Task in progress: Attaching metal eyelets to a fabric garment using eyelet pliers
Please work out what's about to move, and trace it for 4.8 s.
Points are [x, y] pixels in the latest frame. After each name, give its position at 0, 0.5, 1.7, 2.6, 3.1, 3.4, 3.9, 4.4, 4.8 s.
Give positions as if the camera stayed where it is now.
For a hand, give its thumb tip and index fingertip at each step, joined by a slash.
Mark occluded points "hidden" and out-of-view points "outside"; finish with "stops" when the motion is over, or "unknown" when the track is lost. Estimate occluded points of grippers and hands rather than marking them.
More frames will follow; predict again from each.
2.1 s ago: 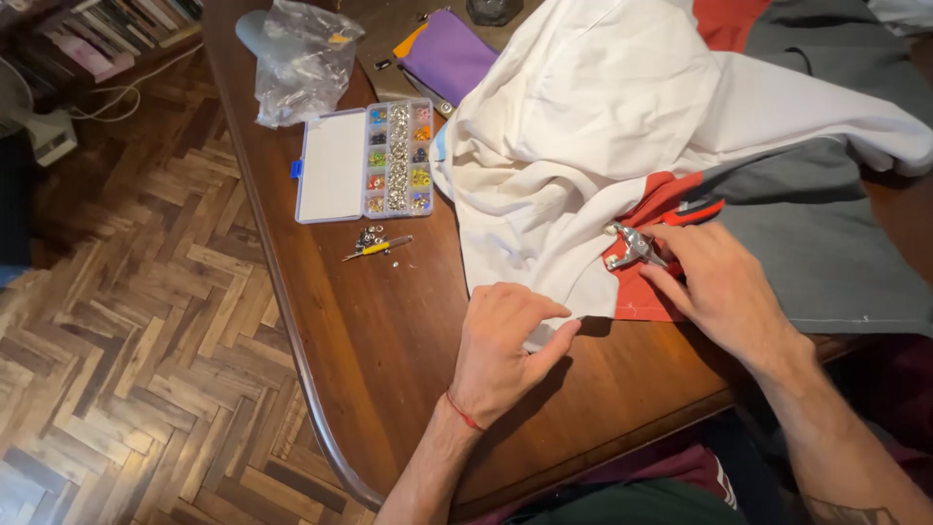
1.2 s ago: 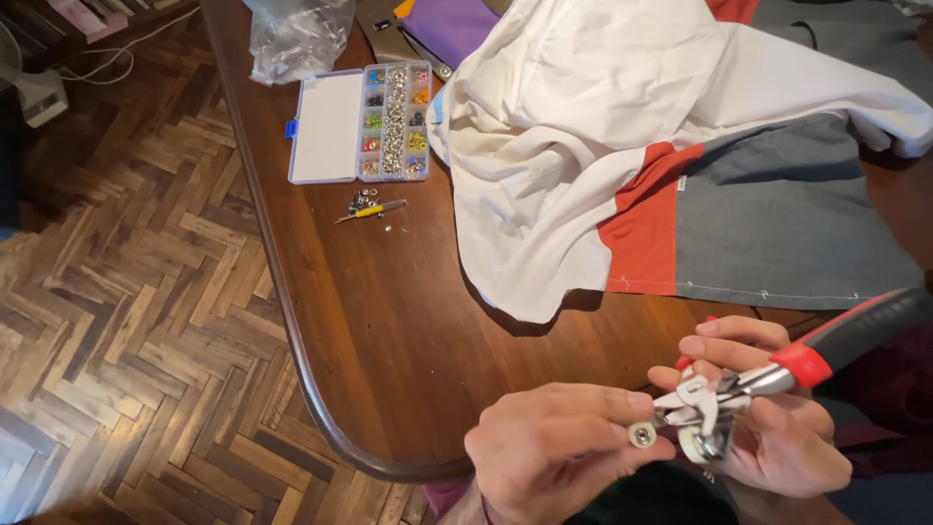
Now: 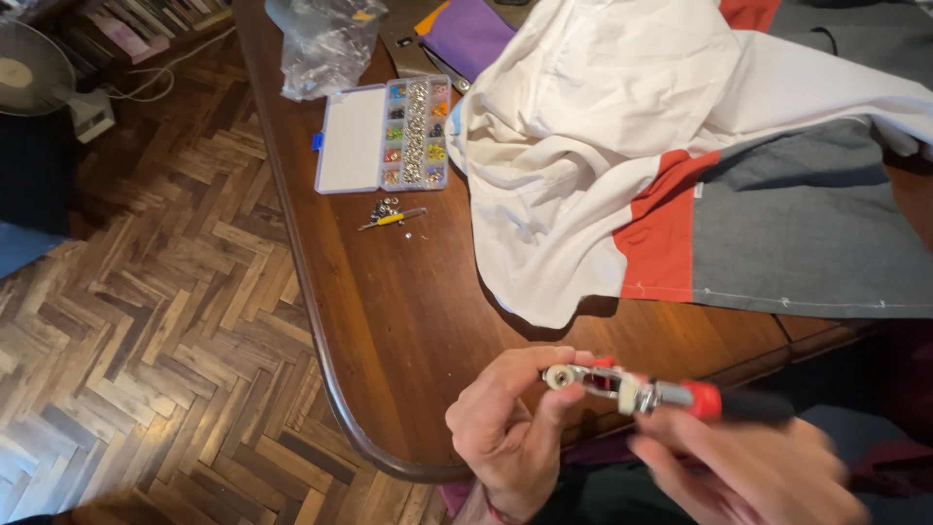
red and black eyelet pliers: [641, 391] [677, 457] [620, 399] [621, 424] [650, 409] [649, 414] [626, 458] [599, 462] [614, 459]
white plastic pliers die: [560, 376] [636, 430] [606, 373] [608, 373] [629, 405] [629, 412] [589, 408] [581, 402] [583, 395]
left hand: [577, 379]/[571, 357] [653, 462]/[623, 431] [598, 396]/[573, 384] [590, 394]/[576, 373] [628, 425]/[607, 397] [631, 431]/[616, 404] [606, 432]/[587, 407] [569, 406]/[580, 403] [580, 410]/[576, 401]
right hand: [650, 454]/[651, 427] [672, 419]/[653, 406] [614, 381]/[604, 375] [614, 385]/[601, 369] [644, 404]/[642, 399] [645, 404]/[640, 407] [606, 421]/[604, 405] [595, 419]/[586, 392] [625, 413]/[602, 405]

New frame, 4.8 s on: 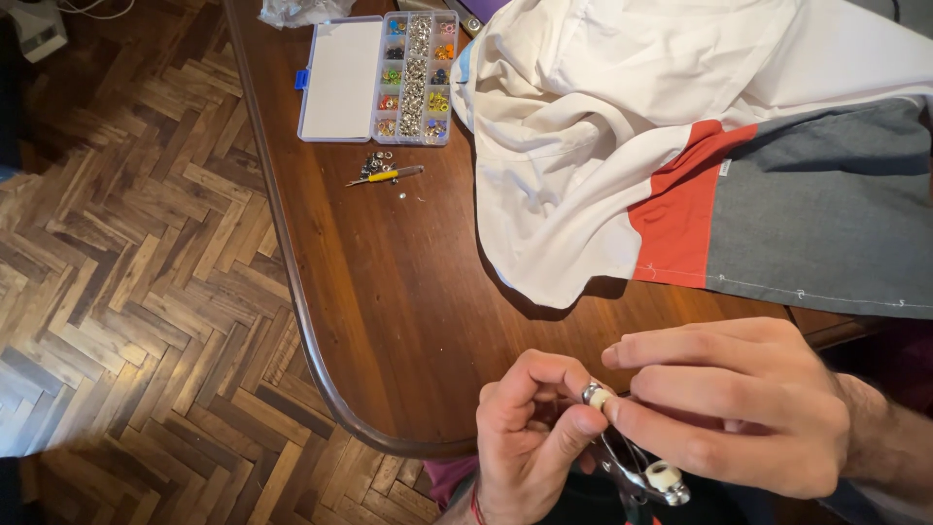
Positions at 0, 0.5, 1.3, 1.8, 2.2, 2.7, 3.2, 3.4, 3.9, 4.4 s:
red and black eyelet pliers: [630, 470] [653, 473] [653, 457] [654, 442] [633, 423] [542, 370] [521, 355] [516, 339] [491, 309] [490, 315]
white plastic pliers die: [601, 400] [618, 433] [618, 430] [607, 417] [599, 389] [559, 322] [531, 311] [530, 300] [502, 269] [501, 283]
left hand: [597, 416]/[588, 399] [623, 457]/[599, 423] [624, 451]/[587, 438] [607, 434]/[585, 412] [598, 401]/[576, 394] [534, 354]/[520, 313] [532, 319]/[527, 294] [524, 306]/[520, 283] [493, 271]/[493, 255] [496, 287]/[489, 270]
right hand: [653, 429]/[623, 414] [628, 439]/[599, 396] [618, 430]/[608, 414] [631, 438]/[607, 401] [614, 407]/[599, 384] [558, 334]/[566, 322] [540, 307]/[538, 313] [541, 298]/[537, 307] [518, 282]/[507, 282] [508, 268]/[504, 287]

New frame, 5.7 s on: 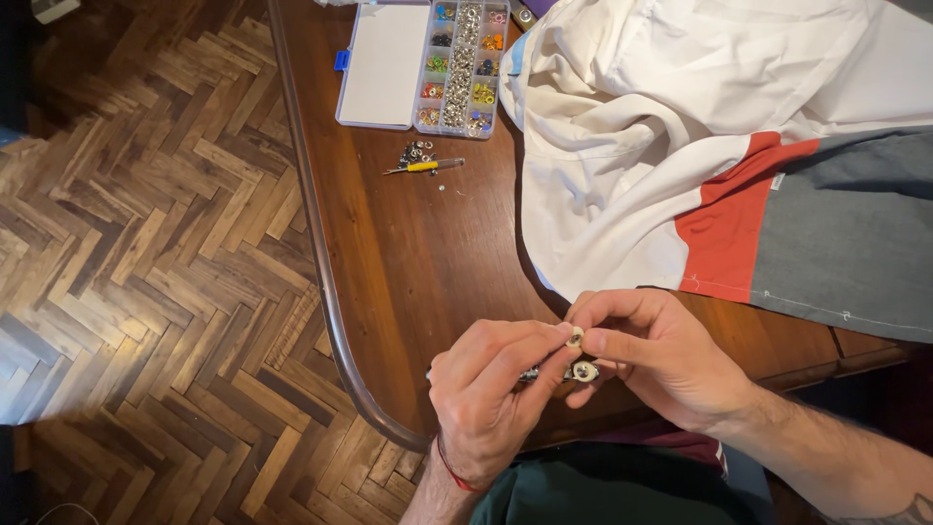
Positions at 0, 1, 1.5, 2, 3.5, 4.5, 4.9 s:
red and black eyelet pliers: [564, 373] [533, 449] [493, 425] [490, 414] [580, 502] outside [570, 521]
white plastic pliers die: [574, 337] [569, 303] [529, 315] [533, 310] [539, 448] [549, 475] [540, 455]
left hand: [577, 340]/[566, 333] [517, 404]/[504, 369] [429, 383]/[461, 380] [446, 383]/[465, 382] [535, 450]/[546, 476] [535, 482]/[592, 476] [525, 465]/[583, 485]
right hand: [584, 341]/[574, 345] [570, 309]/[569, 305] [532, 317]/[529, 314] [536, 310]/[540, 312] [558, 467]/[547, 449] [545, 473]/[534, 464] [557, 458]/[517, 436]

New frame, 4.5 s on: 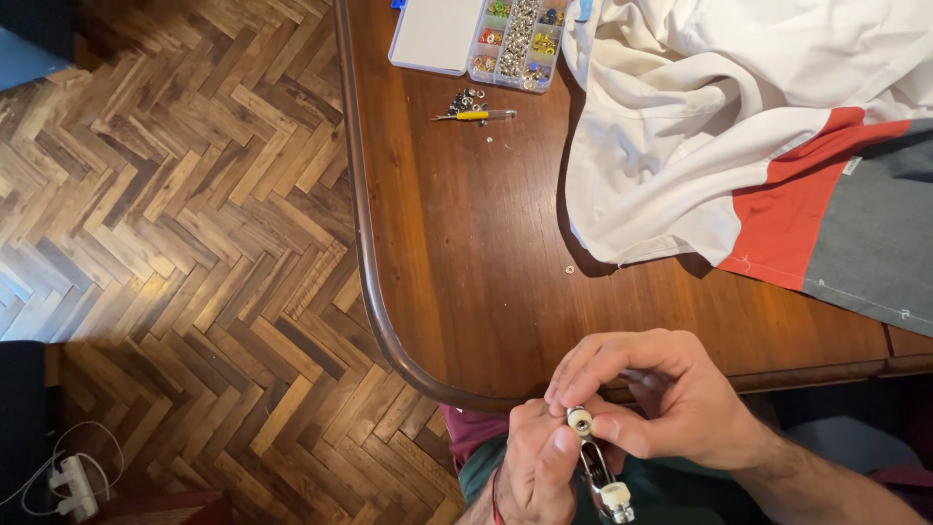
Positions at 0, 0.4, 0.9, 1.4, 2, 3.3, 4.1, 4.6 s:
red and black eyelet pliers: [602, 484] [595, 472] [615, 450] [547, 454] [524, 416] [492, 364] [531, 413] [511, 388]
white plastic pliers die: [580, 423] [570, 407] [571, 392] [512, 402] [491, 371] [466, 336] [499, 373] [479, 358]
left hand: [568, 426]/[621, 433] [556, 411]/[609, 442] [555, 404]/[589, 395] [501, 407]/[566, 393] [480, 375]/[545, 370] [458, 331]/[520, 334] [492, 380]/[556, 368] [474, 355]/[534, 352]
right hand: [578, 420]/[568, 409] [595, 403]/[551, 384] [570, 398]/[554, 383] [571, 277]/[564, 264] [571, 281]/[577, 270] [528, 14]/[533, 13] [572, 27]/[570, 20] [522, 18]/[528, 16]

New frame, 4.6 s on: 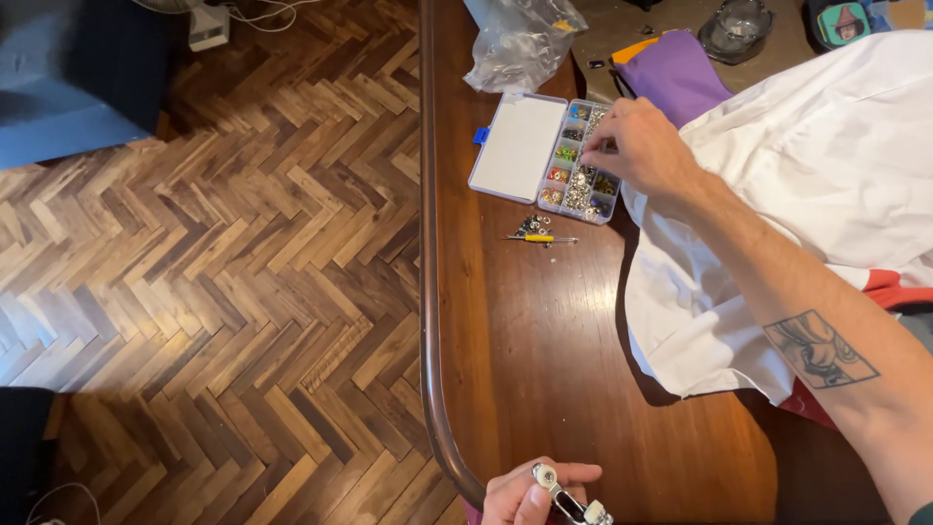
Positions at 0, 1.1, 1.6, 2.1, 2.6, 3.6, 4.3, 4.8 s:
red and black eyelet pliers: [579, 513] [588, 524] outside outside outside outside outside outside
white plastic pliers die: [545, 475] [551, 480] outside outside outside outside outside outside
small silver eyelet piece: hidden hidden [694, 491] outside outside outside outside outside
left hand: [545, 474]/[597, 474] [551, 488]/[604, 477] outside outside outside outside outside outside
right hand: [582, 158]/[587, 157] [608, 197]/[615, 200] [701, 498]/[698, 485] [755, 512]/[749, 520] outside outside outside outside

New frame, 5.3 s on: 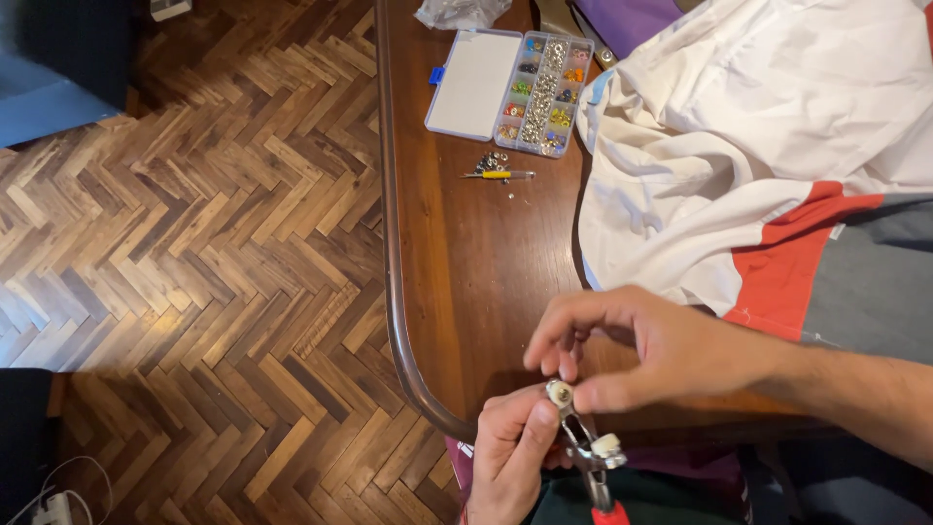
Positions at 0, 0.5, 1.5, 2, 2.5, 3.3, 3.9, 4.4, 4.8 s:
red and black eyelet pliers: [588, 454] [546, 414] [521, 329] [533, 330] [547, 341] [562, 338] [599, 317] [585, 333] [582, 336]
white plastic pliers die: [560, 392] [523, 369] [499, 339] [512, 338] [524, 346] [552, 352] [606, 360] [616, 377] [615, 381]
small silver eyelet piece: [561, 394] [524, 369] hidden hidden hidden hidden hidden hidden hidden
small silver eyelet piece: hidden hidden hidden hidden hidden [590, 70] [622, 337] [608, 325] [607, 325]
left hand: [552, 403]/[578, 432] [513, 372]/[572, 376] [492, 348]/[513, 321] [509, 350]/[523, 320] [520, 354]/[534, 331] [555, 363]/[559, 331] [606, 361]/[600, 340] [610, 377]/[607, 356] [605, 382]/[605, 358]
right hand: [567, 387]/[544, 370] [602, 49]/[593, 46] [566, 53]/[572, 56] [563, 53]/[565, 56] [557, 61]/[554, 60] [585, 58]/[595, 63] [627, 346]/[634, 329] [611, 332]/[629, 325] [611, 331]/[626, 322]

